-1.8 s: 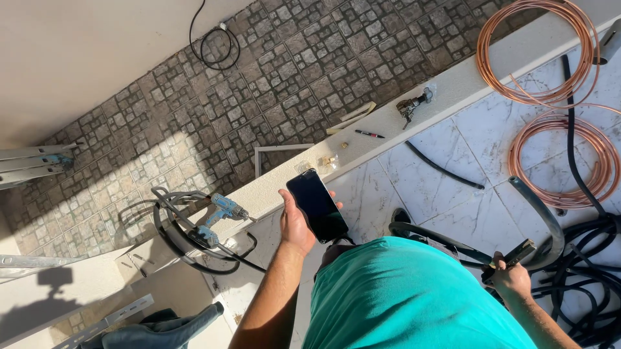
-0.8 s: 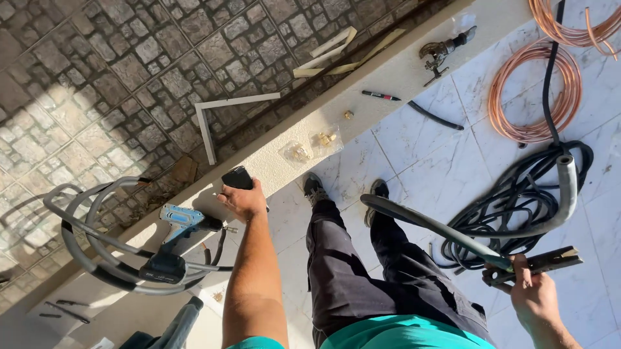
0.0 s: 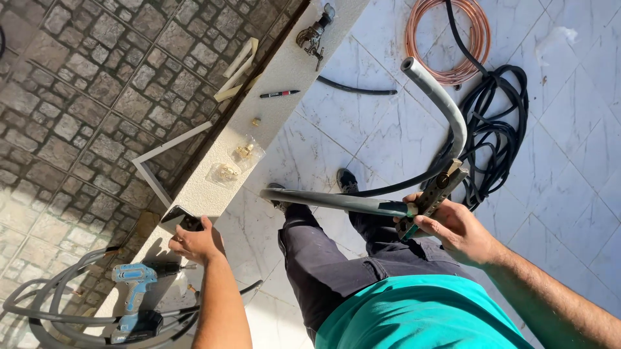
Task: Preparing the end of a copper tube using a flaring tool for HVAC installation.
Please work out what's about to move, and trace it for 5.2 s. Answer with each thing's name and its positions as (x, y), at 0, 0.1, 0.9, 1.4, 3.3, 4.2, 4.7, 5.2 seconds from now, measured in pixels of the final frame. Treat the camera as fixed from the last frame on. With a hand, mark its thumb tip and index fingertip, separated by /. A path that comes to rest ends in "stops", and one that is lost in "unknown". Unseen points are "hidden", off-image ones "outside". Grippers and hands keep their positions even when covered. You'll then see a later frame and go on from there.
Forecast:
copper tube in grey foam insulation: (374, 192) (388, 200) outside outside (376, 131) (403, 326) outside outside
metal flaring bar with holes: (434, 197) (434, 201) (546, 289) (491, 287) (349, 272) (498, 272) (532, 285) (577, 250)
flaring yoke with screw handle: (313, 35) (313, 35) (313, 35) (313, 35) outside outside outside outside
left hand: (207, 222)/(180, 230) (217, 218)/(194, 221) (620, 327)/(537, 280) (541, 296)/(494, 283) (408, 277)/(388, 249) (522, 314)/(490, 302) (538, 329)/(511, 320) (579, 309)/(541, 298)
right hand: (420, 220)/(406, 203) (421, 223)/(405, 203) (616, 318)/(566, 279) (570, 326)/(532, 289) (304, 3)/outside outside outside outside/(613, 292)

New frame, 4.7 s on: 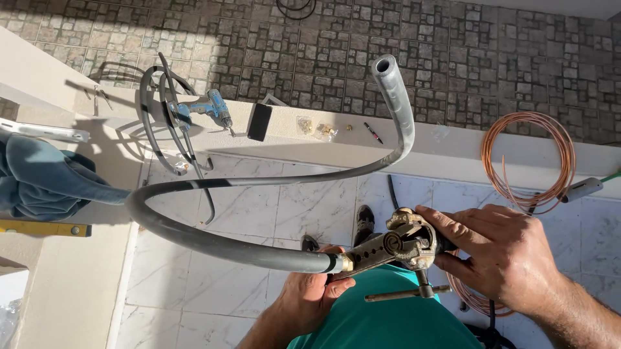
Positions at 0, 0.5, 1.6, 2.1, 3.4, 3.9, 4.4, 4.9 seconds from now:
copper tube in grey foam insulation: (267, 181) (302, 214) (290, 242) (412, 239) (418, 173) (379, 171) (353, 171) (413, 154)
metal flaring bar with holes: (378, 251) (417, 249) (407, 229) (381, 234) (393, 264) (342, 267) (307, 269) (396, 271)
flaring yoke with screw handle: (414, 239) (405, 273) (395, 270) (421, 275) (504, 274) (498, 271) (552, 263) (481, 273)
left hand: (350, 284)/(345, 263) (381, 295)/(372, 272) (371, 256)/(367, 242) (356, 262)/(351, 242) (386, 287)/(363, 250) unknown
right hand: (435, 263)/(424, 209) (427, 289)/(412, 253) (413, 287)/(404, 250) (417, 299)/(413, 248) (472, 315)/(448, 259) (463, 316)/(448, 261) (499, 305)/(481, 251) (465, 311)/(455, 267)

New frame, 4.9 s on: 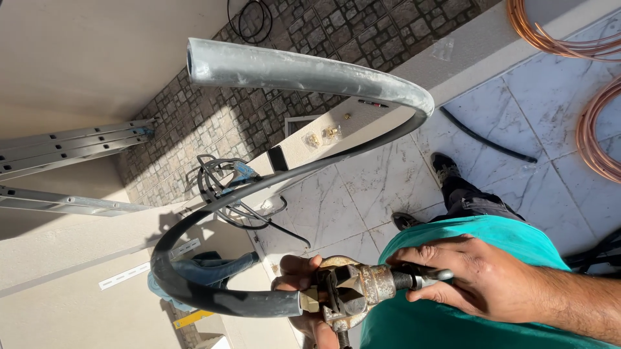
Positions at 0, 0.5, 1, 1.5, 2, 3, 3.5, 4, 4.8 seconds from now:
copper tube in grey foam insulation: (310, 168) (312, 164) (307, 163) (304, 161) (299, 184) (330, 248) (339, 258) (247, 288) (248, 278)
metal flaring bar with holes: (345, 288) (312, 289) (322, 281) (331, 273) (356, 253) (401, 217) (380, 208) (371, 210) (381, 205)
flaring yoke with screw handle: (371, 285) (351, 285) (355, 280) (360, 275) (372, 275) (404, 263) (386, 254) (383, 233) (363, 242)
left hand: (309, 314)/(293, 276) (287, 271)/(291, 272) (285, 291)/(285, 273) (312, 313)/(289, 267) (336, 332)/(302, 257) (402, 293)/(375, 259) (408, 280)/(397, 253) (386, 262)/(340, 251) (385, 254)/(362, 254)
right hand: (418, 303)/(394, 260) (443, 280)/(407, 298) (433, 245)/(430, 251) (435, 283)/(416, 222) (400, 315)/(380, 222) (417, 284)/(393, 235) (409, 321)/(373, 314) (451, 234)/(457, 247) (403, 311)/(415, 240)

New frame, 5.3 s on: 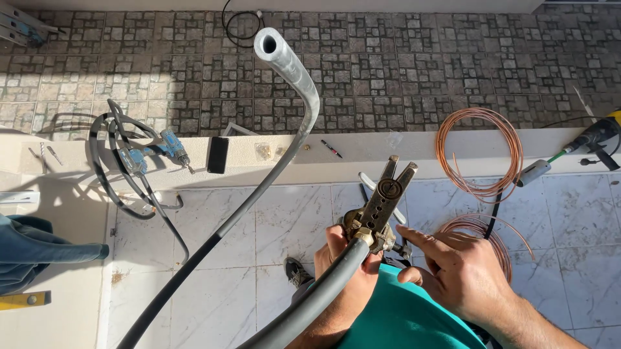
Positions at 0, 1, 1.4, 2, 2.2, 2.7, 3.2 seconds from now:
copper tube in grey foam insulation: (221, 231) (244, 232) (241, 233) (269, 235) (242, 274) (250, 273) (299, 235)
metal flaring bar with holes: (385, 197) (355, 199) (354, 201) (357, 200) (358, 196) (330, 182) (349, 175)
flaring yoke with screw handle: (374, 231) (361, 229) (367, 229) (375, 227) (381, 232) (365, 213) (372, 200)
left hand: (377, 245)/(352, 229) (369, 240)/(345, 231) (356, 247)/(335, 231) (364, 248)/(346, 231) (373, 252)/(352, 236) (322, 218)/(342, 220) (362, 210)/(377, 201)
right hand: (400, 280)/(399, 222) (399, 299)/(380, 317) (398, 226)/(427, 202) (407, 284)/(403, 273) (401, 278)/(383, 279) (355, 282)/(349, 262) (357, 241)/(379, 222)

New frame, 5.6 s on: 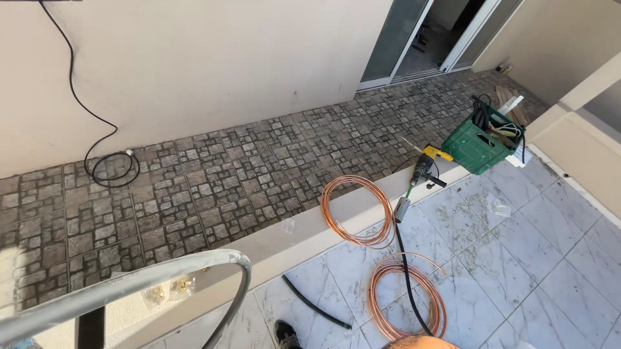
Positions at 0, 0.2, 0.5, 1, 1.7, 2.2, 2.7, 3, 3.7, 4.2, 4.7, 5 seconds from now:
copper tube in grey foam insulation: hidden hidden (173, 319) (203, 308) (129, 297) (123, 288) outside (24, 332) (114, 259) (60, 323) (50, 292) (124, 280)
right hand: outside/(304, 287) outside/(290, 295) outside/(291, 348) outside (270, 348)/outside outside outside/(283, 327) (287, 348)/outside outside outside outside/(287, 330) outside

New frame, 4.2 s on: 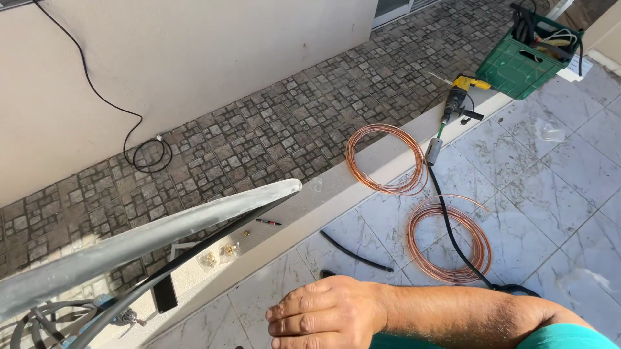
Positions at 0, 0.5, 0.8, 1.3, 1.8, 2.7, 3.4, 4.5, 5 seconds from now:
copper tube in grey foam insulation: (160, 274) (136, 252) (191, 239) (55, 341) (145, 220) (214, 230) (181, 247) (223, 243) (161, 251)
metal flaring bar with holes: hidden outside outside outside outside outside (272, 347) outside (302, 305)
flaring yoke with screw handle: hidden (320, 321) (308, 340) (312, 335) (313, 318) (299, 328) (295, 320) (295, 337) (308, 292)
left hand: (350, 290)/(338, 286) (308, 306)/(280, 313) (296, 307)/(288, 312) (293, 307)/(283, 325) (286, 298)/(280, 310) (294, 322)/(284, 310) (271, 317)/(278, 305) (305, 319)/(287, 331) (304, 289)/(288, 289)
right hand: outside/(281, 329) (364, 340)/(326, 272) outside/(337, 288) outside/(328, 275) (337, 300)/(332, 274) outside/(321, 280) (337, 314)/(309, 258) outside/(320, 299) (315, 250)/(313, 248)

